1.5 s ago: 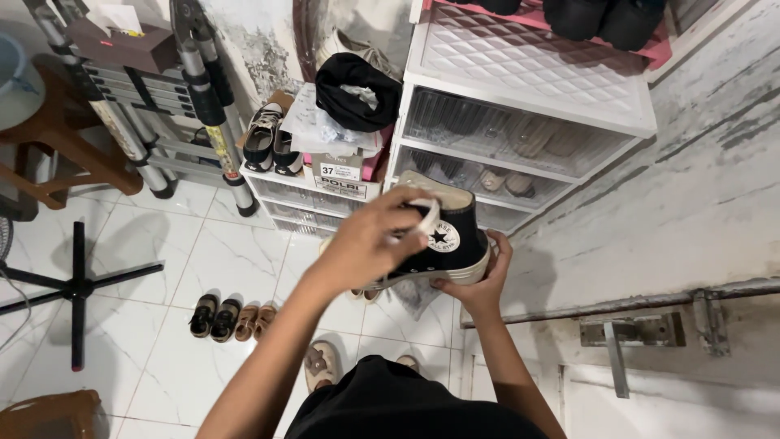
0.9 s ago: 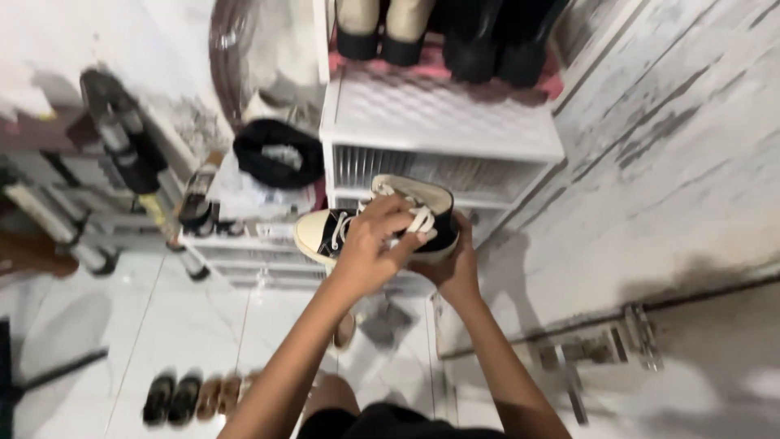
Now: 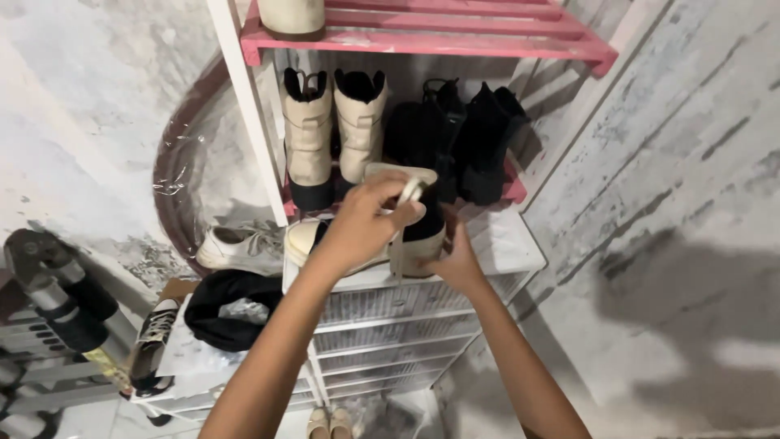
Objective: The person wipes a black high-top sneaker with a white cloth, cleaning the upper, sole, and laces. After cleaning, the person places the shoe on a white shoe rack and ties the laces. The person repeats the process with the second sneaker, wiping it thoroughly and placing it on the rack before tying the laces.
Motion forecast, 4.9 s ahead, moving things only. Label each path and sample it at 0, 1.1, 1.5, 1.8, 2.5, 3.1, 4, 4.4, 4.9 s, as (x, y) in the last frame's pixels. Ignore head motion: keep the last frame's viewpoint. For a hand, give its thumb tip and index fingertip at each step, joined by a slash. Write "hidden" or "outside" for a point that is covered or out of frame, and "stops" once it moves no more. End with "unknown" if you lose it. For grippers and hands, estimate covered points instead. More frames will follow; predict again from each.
crumpled white cloth: hidden (352, 121) (365, 109) (376, 100) (385, 140) (354, 154) hidden hidden hidden
left hand: (421, 202)/(416, 203) (352, 71)/(360, 81) (350, 75)/(362, 74) (369, 70)/(378, 57) (384, 104)/(380, 103) (363, 112)/(366, 107) (397, 185)/(386, 188) (389, 178)/(393, 186) (408, 197)/(409, 195)
right hand: (411, 260)/(442, 204) (424, 229)/(419, 217) (423, 229)/(419, 217) (426, 228)/(425, 219) (429, 218)/(418, 215) (427, 214)/(417, 214) (430, 216)/(420, 213) (429, 220)/(417, 216) (447, 168)/(434, 173)

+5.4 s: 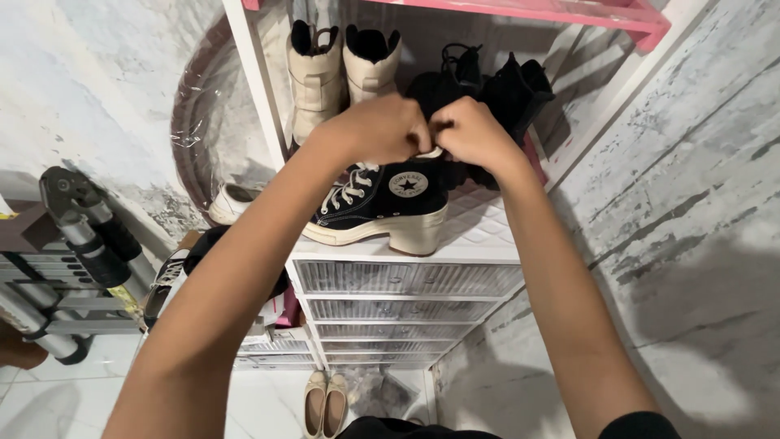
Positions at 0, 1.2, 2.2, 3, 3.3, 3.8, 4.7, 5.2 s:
black high-top heeled sneaker: (383, 201) (375, 211) (384, 224) (386, 223) (384, 215) stops
left hand: (422, 152)/(427, 159) (368, 148)/(380, 155) (382, 201)/(397, 201) (412, 171)/(397, 178) (386, 143)/(370, 153) (394, 151)/(374, 138) (394, 156)/(388, 162) (387, 161)/(388, 167)
right hand: (441, 138)/(429, 139) (416, 133)/(412, 139) (419, 168)/(417, 169) (430, 164)/(425, 167) (405, 154)/(420, 166) (424, 159)/(431, 158) (399, 164)/(401, 147) (394, 161)/(401, 146)

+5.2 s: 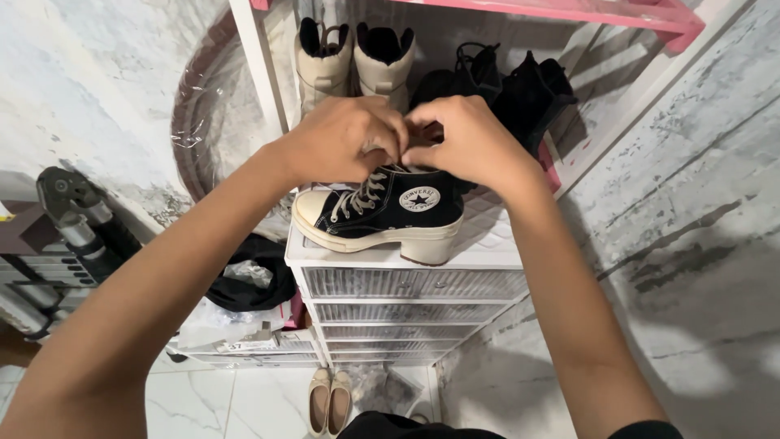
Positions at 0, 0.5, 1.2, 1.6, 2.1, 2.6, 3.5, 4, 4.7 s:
crumpled white cloth: hidden hidden hidden hidden hidden hidden hidden (315, 210) (386, 230)
left hand: (391, 159)/(392, 166) (384, 153)/(386, 158) (377, 146)/(386, 155) (380, 143)/(387, 150) (373, 152)/(371, 159) (356, 151)/(358, 148) (358, 162)/(392, 162) (316, 224)/(303, 210) (374, 232)/(378, 226)
right hand: (399, 160)/(405, 143) (412, 139)/(405, 141) (428, 174)/(440, 176) (420, 180)/(419, 178) (413, 172)/(414, 179) (408, 183)/(420, 189) (406, 218)/(399, 204) (456, 230)/(505, 138) (424, 227)/(460, 168)

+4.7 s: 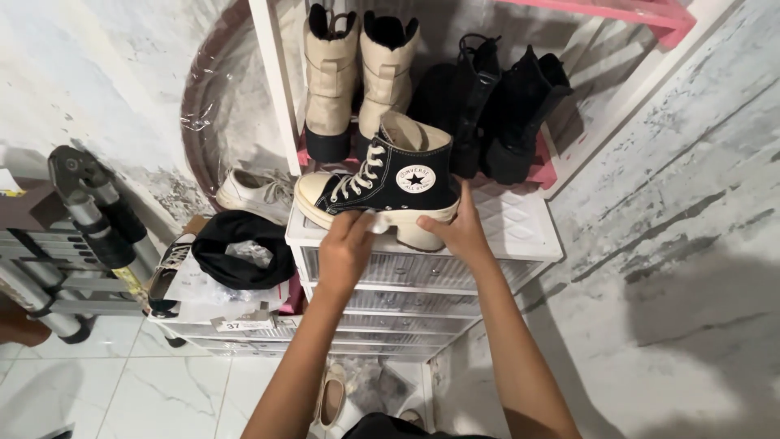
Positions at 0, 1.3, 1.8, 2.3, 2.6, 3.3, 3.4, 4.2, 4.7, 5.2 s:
crumpled white cloth: (379, 223) (373, 236) (381, 239) (372, 240) (374, 239) (372, 244) (381, 247) (360, 234) (358, 226) (368, 223)
left hand: (368, 225)/(373, 218) (371, 229)/(375, 230) (379, 226)/(380, 230) (370, 228)/(371, 231) (374, 226)/(375, 229) (373, 242)/(376, 241) (378, 247)/(381, 245) (368, 241)/(373, 238) (375, 236)/(379, 233) (382, 237)/(385, 234)

